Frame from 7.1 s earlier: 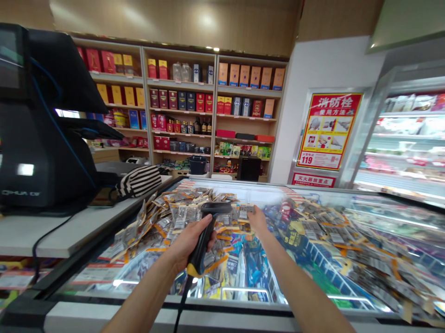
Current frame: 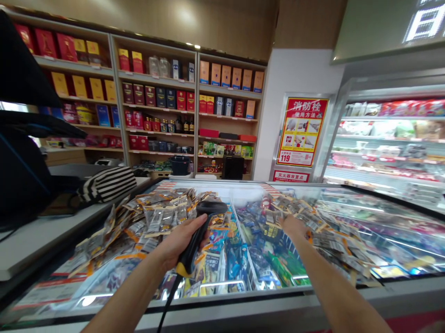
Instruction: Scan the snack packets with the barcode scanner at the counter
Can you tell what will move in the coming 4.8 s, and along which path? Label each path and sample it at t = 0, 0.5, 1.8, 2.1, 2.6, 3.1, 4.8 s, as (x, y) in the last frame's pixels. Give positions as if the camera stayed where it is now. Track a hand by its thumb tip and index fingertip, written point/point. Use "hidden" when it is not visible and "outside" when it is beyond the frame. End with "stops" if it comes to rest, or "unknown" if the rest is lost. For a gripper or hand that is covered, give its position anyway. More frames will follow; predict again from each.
black and yellow barcode scanner: (199, 232) (202, 234) (193, 234) (190, 235) (193, 234) (192, 234) (207, 237)
clear snack packet with orange edges: (275, 218) (263, 211) (232, 218) (219, 221) (225, 222) (225, 222) hidden
clear snack packet with orange edges: hidden hidden hidden hidden (266, 220) (250, 229) (251, 214)
left hand: (206, 217)/(207, 230) (208, 218)/(209, 234) (199, 218)/(201, 230) (196, 219)/(197, 232) (200, 217)/(202, 231) (198, 216)/(202, 230) (213, 221)/(215, 239)
right hand: (280, 218)/(286, 218) (264, 212)/(266, 207) (237, 214)/(238, 210) (227, 213)/(234, 211) (267, 220)/(270, 218) (249, 223)/(253, 221) (253, 210)/(253, 205)

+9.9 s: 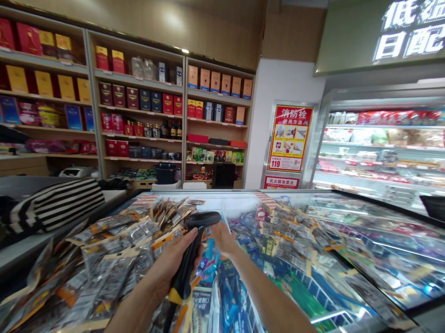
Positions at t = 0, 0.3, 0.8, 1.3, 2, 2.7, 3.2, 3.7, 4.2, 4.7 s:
black and yellow barcode scanner: (193, 248) (198, 255) (199, 260) (200, 261) (204, 259) (184, 244) (172, 250) (209, 286) (198, 310) (199, 304)
clear snack packet with orange edges: hidden hidden (273, 231) (256, 221) (250, 223) (208, 230) (193, 230) hidden hidden hidden
clear snack packet with orange edges: hidden hidden hidden hidden hidden hidden hidden hidden (281, 239) (262, 227)
left hand: (199, 230)/(202, 251) (205, 233)/(208, 251) (208, 236)/(210, 253) (209, 237)/(214, 250) (212, 242)/(215, 258) (192, 227)/(194, 239) (180, 229)/(184, 239) (219, 259)/(221, 280) (206, 275)/(208, 296) (204, 272)/(214, 284)

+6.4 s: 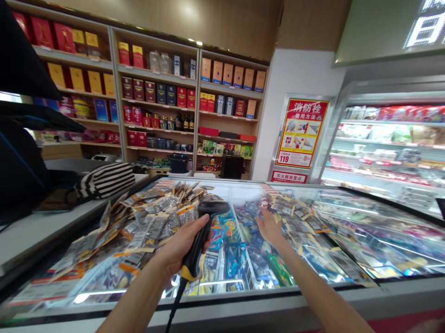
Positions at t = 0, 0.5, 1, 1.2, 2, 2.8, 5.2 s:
black and yellow barcode scanner: (202, 233) (211, 239) (208, 236) (209, 231) (223, 226) (208, 221) (218, 231)
clear snack packet with orange edges: hidden hidden (289, 237) (280, 220) (256, 212) (245, 218) hidden
left hand: (209, 217)/(210, 231) (218, 222)/(220, 234) (214, 218)/(216, 230) (216, 214)/(219, 225) (229, 212)/(231, 223) (214, 206)/(217, 215) (221, 215)/(227, 226)
right hand: (258, 218)/(262, 210) (266, 228)/(269, 225) (285, 232)/(290, 234) (283, 218)/(284, 219) (261, 211)/(260, 209) (250, 215)/(251, 210) unknown

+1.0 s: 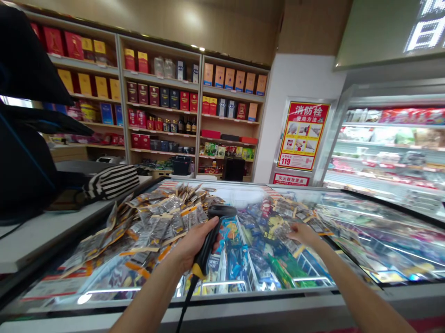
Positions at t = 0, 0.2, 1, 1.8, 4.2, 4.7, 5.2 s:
black and yellow barcode scanner: (211, 236) (212, 231) (226, 227) (211, 221) (221, 231) (227, 227) (210, 219)
clear snack packet with orange edges: (291, 239) (281, 221) (258, 214) (246, 219) hidden hidden hidden
clear snack packet with orange edges: hidden hidden hidden hidden hidden (258, 212) (246, 214)
left hand: (217, 218)/(219, 230) (219, 214)/(222, 225) (231, 212)/(233, 223) (217, 206)/(220, 216) (224, 215)/(230, 226) (231, 213)/(236, 224) (217, 206)/(218, 218)
right hand: (287, 233)/(292, 235) (284, 219)/(285, 221) (263, 213)/(262, 211) (252, 216)/(253, 211) unknown

